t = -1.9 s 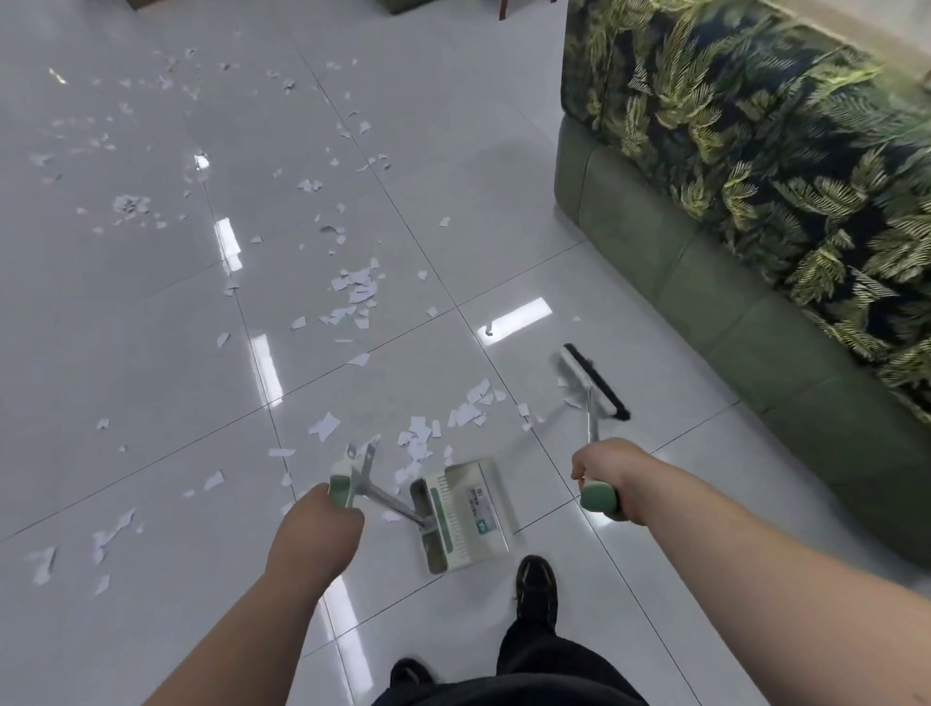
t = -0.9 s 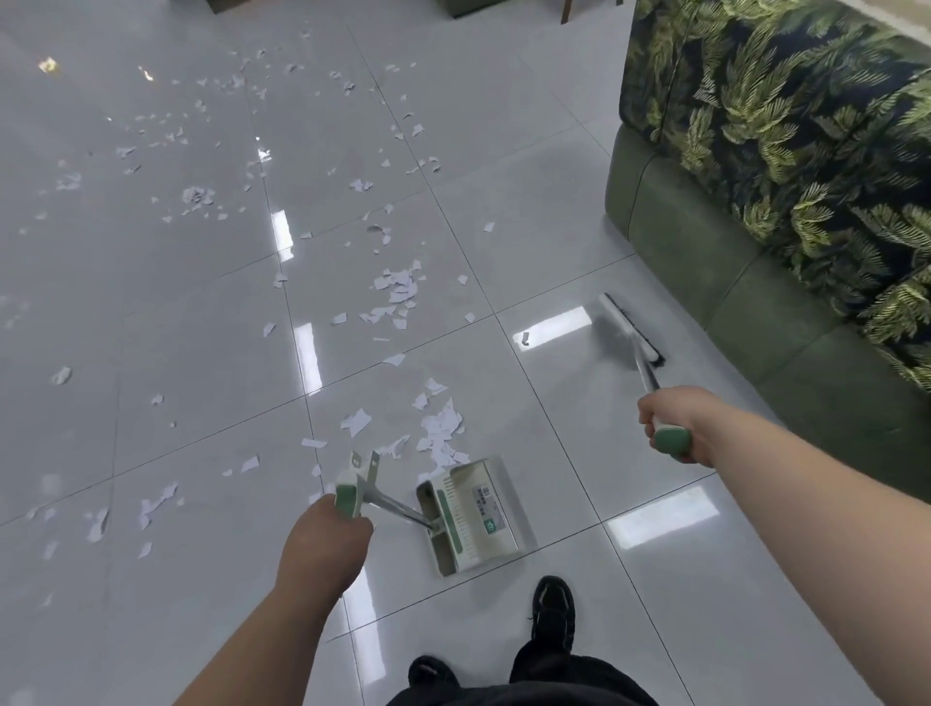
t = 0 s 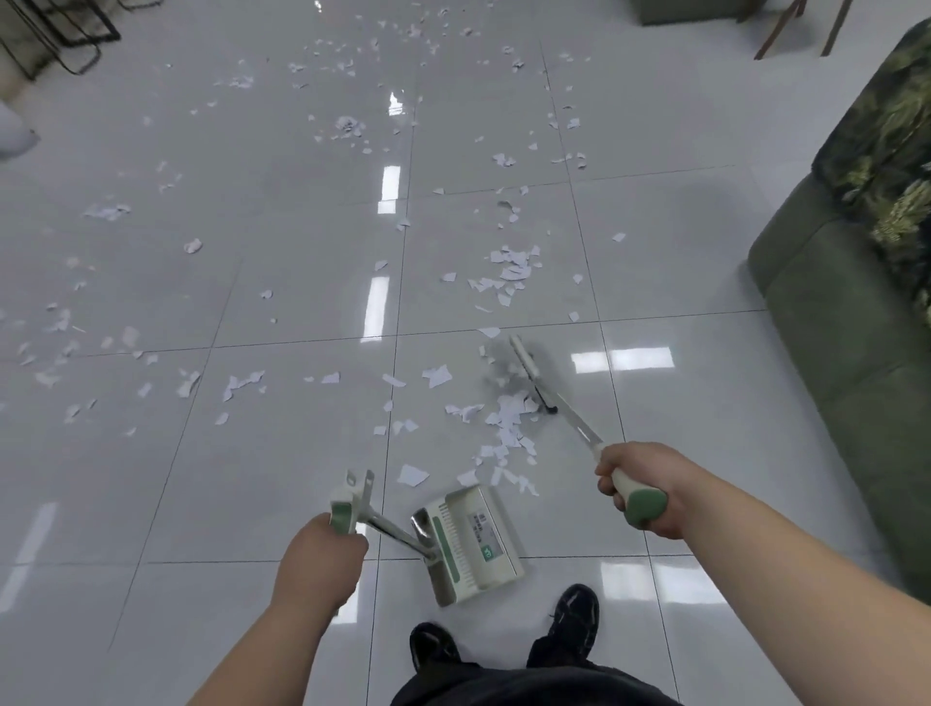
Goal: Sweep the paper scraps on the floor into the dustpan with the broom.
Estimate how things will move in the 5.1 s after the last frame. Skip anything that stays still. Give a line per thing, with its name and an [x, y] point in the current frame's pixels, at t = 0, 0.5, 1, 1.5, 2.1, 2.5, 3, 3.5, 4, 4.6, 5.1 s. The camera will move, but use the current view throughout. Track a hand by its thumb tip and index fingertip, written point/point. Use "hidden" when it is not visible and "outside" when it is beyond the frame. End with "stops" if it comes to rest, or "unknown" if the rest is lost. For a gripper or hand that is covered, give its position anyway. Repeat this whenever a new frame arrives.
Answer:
green and white broom: [575, 421] [448, 496] [339, 419] [265, 482] [329, 407] [405, 282] [407, 285] [443, 239] [314, 272] [274, 276] [336, 244]
long-handled dustpan: [460, 546] [314, 583] [233, 596] [207, 618] [269, 554] [333, 430] [378, 402] [372, 381] [310, 357] [194, 371] [215, 341]
pile of white paper scraps: [509, 422] [509, 422] [406, 374] [375, 345] [375, 345] [389, 303] [377, 237] [428, 294] [399, 322] [399, 322] [417, 254]
left hand: [342, 552]/[344, 550] [219, 593]/[222, 596] [138, 628]/[147, 627] [109, 642]/[124, 636] [180, 553]/[188, 555] [243, 463]/[252, 462] [267, 420]/[276, 421] [275, 397]/[282, 398] [195, 388]/[201, 390] [129, 367]/[134, 371] [145, 341]/[151, 343]
right hand: [600, 477]/[596, 470] [418, 523]/[427, 516] [356, 433]/[357, 436] [303, 506]/[316, 495] [370, 398]/[377, 401] [429, 291]/[430, 292] [445, 265]/[448, 278] [469, 251]/[470, 252] [349, 267]/[350, 273] [298, 265]/[308, 274] [347, 247]/[360, 252]

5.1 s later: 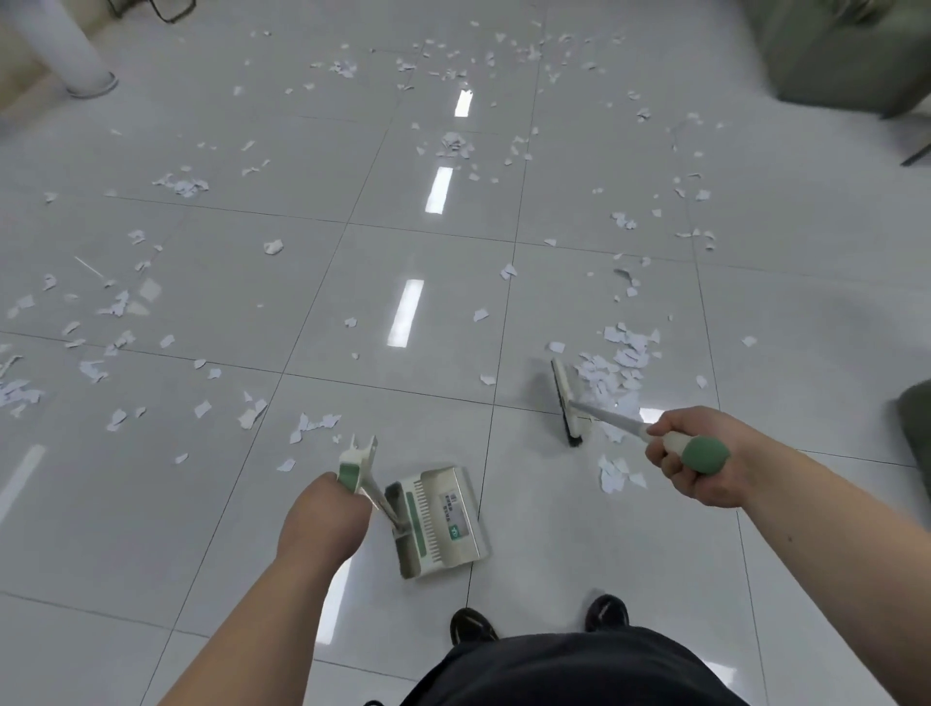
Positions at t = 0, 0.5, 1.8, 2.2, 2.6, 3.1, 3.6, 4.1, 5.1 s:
green and white broom: [615, 421] [557, 403] [878, 418] [869, 367] [875, 375] [722, 330] [714, 301] [665, 283] [819, 255]
long-handled dustpan: [432, 521] [489, 511] [699, 450] [699, 432] [645, 381] [576, 325] [526, 308] [531, 306] [698, 267]
pile of white paper scraps: [611, 376] [646, 364] [806, 336] [815, 294] [628, 346] [628, 346] [628, 346] [641, 232] [721, 197]
left hand: [344, 509]/[349, 509] [376, 508]/[375, 505] [605, 386]/[608, 390] [613, 363]/[617, 365] [588, 319]/[589, 324] [531, 275]/[533, 279] [500, 269]/[496, 273] [480, 270]/[479, 271] [630, 224]/[630, 228]
right hand: [649, 442]/[648, 441] [595, 422]/[592, 427] outside [930, 416]/[912, 418] [903, 419]/[901, 417] [720, 347]/[727, 349] [719, 323]/[721, 326] [668, 296]/[671, 299] [811, 272]/[806, 274]

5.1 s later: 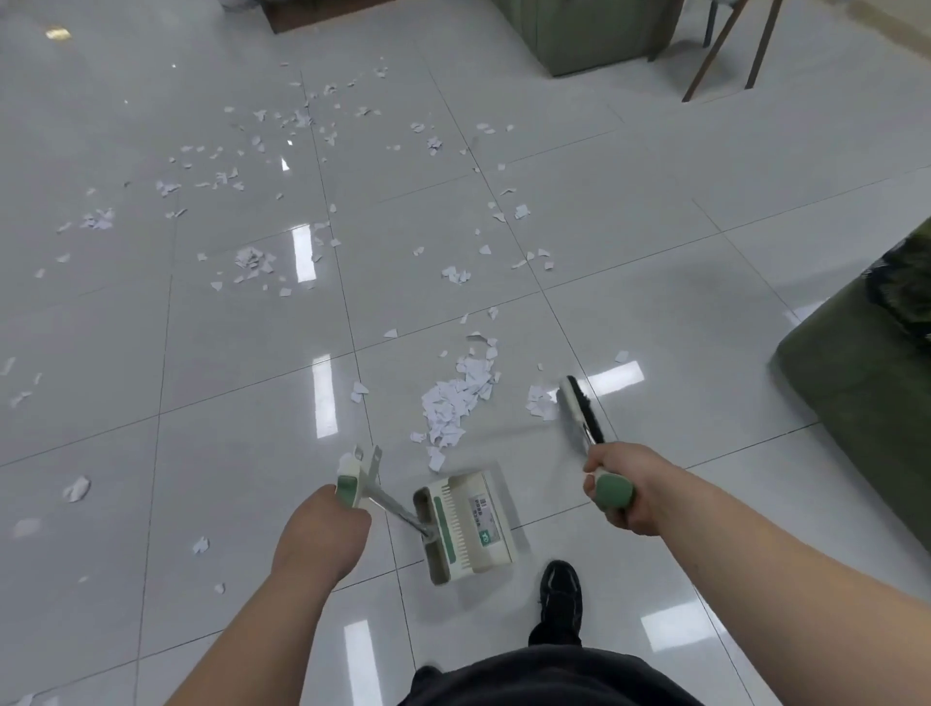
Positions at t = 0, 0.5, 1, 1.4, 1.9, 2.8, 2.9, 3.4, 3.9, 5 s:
green and white broom: [592, 440] [577, 378] [669, 361] [557, 364] [473, 313] [338, 312] [344, 312] [296, 342] [348, 337] [441, 371]
long-handled dustpan: [458, 525] [499, 511] [503, 459] [470, 441] [365, 392] [265, 397] [266, 398] [266, 445] [326, 430] [467, 487]
pile of white paper scraps: [455, 399] [485, 370] [391, 396] [391, 396] [391, 396] [391, 396] [391, 396] [391, 396] [391, 396] [413, 369]
left hand: [342, 522]/[347, 523] [388, 499]/[390, 497] [400, 457]/[403, 457] [362, 439]/[364, 440] [295, 387]/[298, 389] [196, 395]/[203, 395] [186, 401]/[195, 400] [175, 454]/[186, 454] [241, 472]/[245, 471] [403, 554]/[409, 553]
right hand: [590, 475]/[589, 469] [604, 408]/[601, 405] [668, 403]/[664, 399] [568, 398]/[567, 399] [489, 339]/[491, 339] [351, 332]/[360, 331] [358, 332]/[367, 331] [337, 342]/[342, 348] [383, 309]/[388, 323] [477, 333]/[475, 345]

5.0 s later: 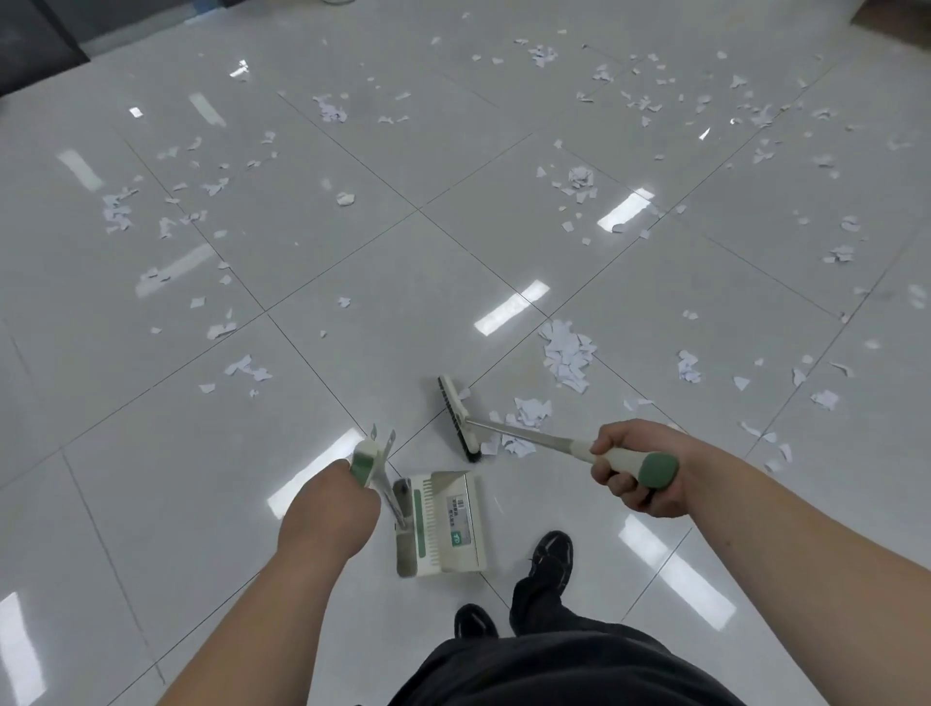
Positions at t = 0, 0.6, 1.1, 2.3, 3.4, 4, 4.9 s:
green and white broom: [535, 437] [631, 471] [595, 473] [843, 348] [877, 342] [911, 366] [877, 350]
long-handled dustpan: [433, 524] [407, 574] [452, 560] [703, 400] [678, 334] [677, 286] [685, 305]
pile of white paper scraps: [545, 390] [590, 403] [617, 422] [803, 346] [827, 315] [814, 317] outside
left hand: [350, 494]/[352, 500] [336, 534]/[338, 544] [389, 513]/[384, 527] [626, 361]/[624, 361] [643, 268]/[640, 273] [666, 239]/[660, 244] [650, 248]/[645, 250]
right hand: [595, 457]/[584, 458] [657, 511]/[652, 502] [654, 530]/[644, 518] [881, 369]/[863, 374] [922, 375]/[918, 383] outside [882, 341]/[902, 347]

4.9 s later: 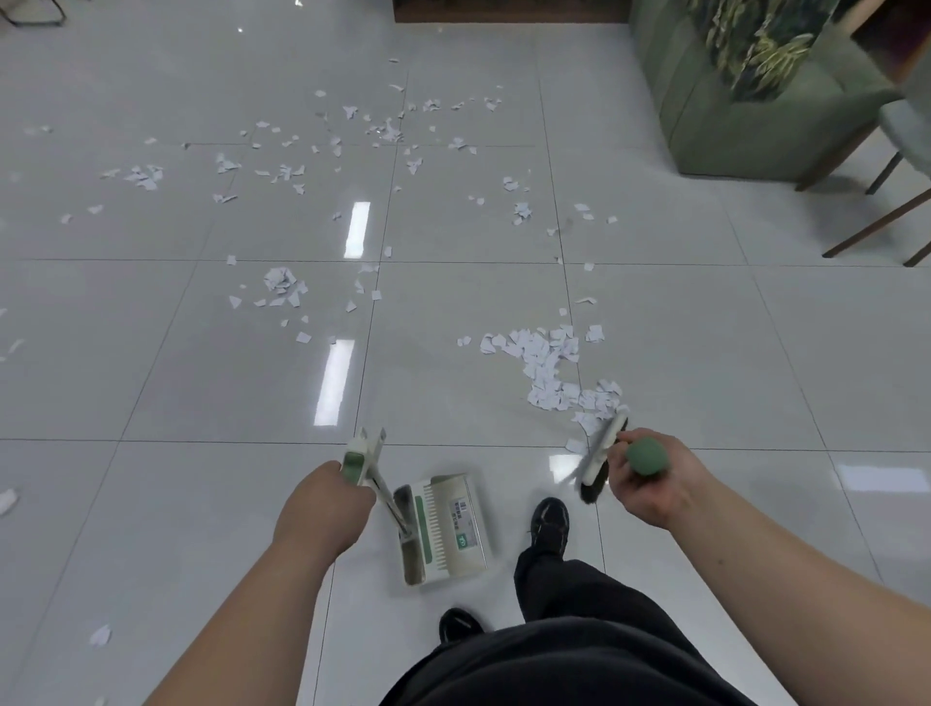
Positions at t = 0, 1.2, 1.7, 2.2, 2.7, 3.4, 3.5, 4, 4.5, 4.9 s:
green and white broom: [614, 456] [734, 266] [670, 261] [577, 201] [477, 188] [491, 147] [506, 143] [609, 140] [591, 97] [634, 75]
long-handled dustpan: [435, 530] [594, 318] [572, 301] [462, 264] [391, 254] [376, 255] [380, 248] [473, 185] [544, 159] [556, 149]
pile of white paper scraps: [550, 367] [550, 367] [550, 367] [531, 156] [471, 137] [472, 119] [529, 226] [529, 226] [543, 183] [551, 127]
left hand: [352, 500]/[350, 501] [496, 284]/[499, 284] [477, 254]/[485, 251] [386, 237]/[387, 234] [341, 231]/[342, 237] [325, 237]/[323, 237] [336, 227]/[334, 228] [420, 165]/[421, 171] [472, 128]/[473, 133] [496, 111]/[493, 121]
right hand: [611, 441]/[628, 443] [720, 297]/[721, 294] [654, 283]/[653, 286] [574, 220]/[580, 218] [476, 165]/[478, 152] [502, 139]/[509, 144] [517, 136]/[525, 140] [593, 158]/[595, 159] [592, 107]/[598, 105] [636, 90]/[637, 91]

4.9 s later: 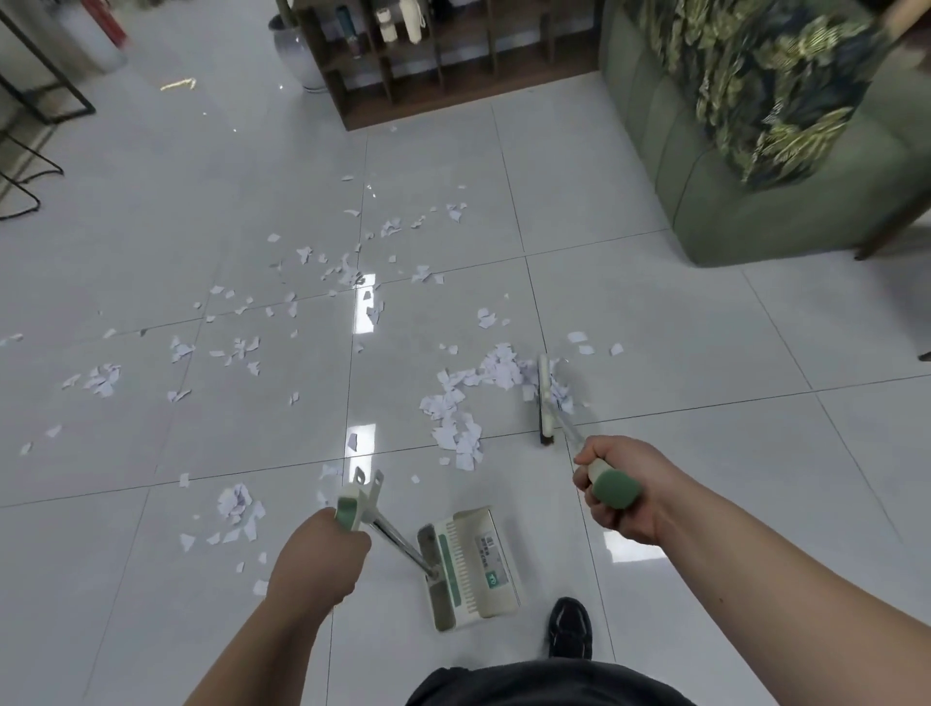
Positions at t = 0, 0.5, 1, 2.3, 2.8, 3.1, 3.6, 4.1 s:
green and white broom: [570, 432] [593, 413] [441, 375] [334, 412] [411, 309] [450, 269] [505, 289] [499, 249]
long-handled dustpan: [461, 569] [438, 498] [334, 478] [232, 531] [321, 420] [376, 384] [424, 390] [423, 369]
pile of white paper scraps: [483, 393] [468, 372] [387, 363] [292, 374] [399, 309] [440, 293] [440, 293] [453, 281]
left hand: [344, 547]/[350, 543] [329, 485]/[335, 484] [230, 482]/[240, 481] [166, 502]/[170, 508] [247, 417]/[252, 423] [273, 387]/[284, 390] [320, 384]/[326, 385] [321, 378]/[322, 379]
right hand: [577, 469]/[580, 462] [587, 454]/[591, 446] [427, 410]/[436, 403] [370, 390]/[386, 395] [441, 315]/[444, 316] [487, 258]/[491, 267] [548, 246]/[552, 270] [534, 243]/[539, 257]

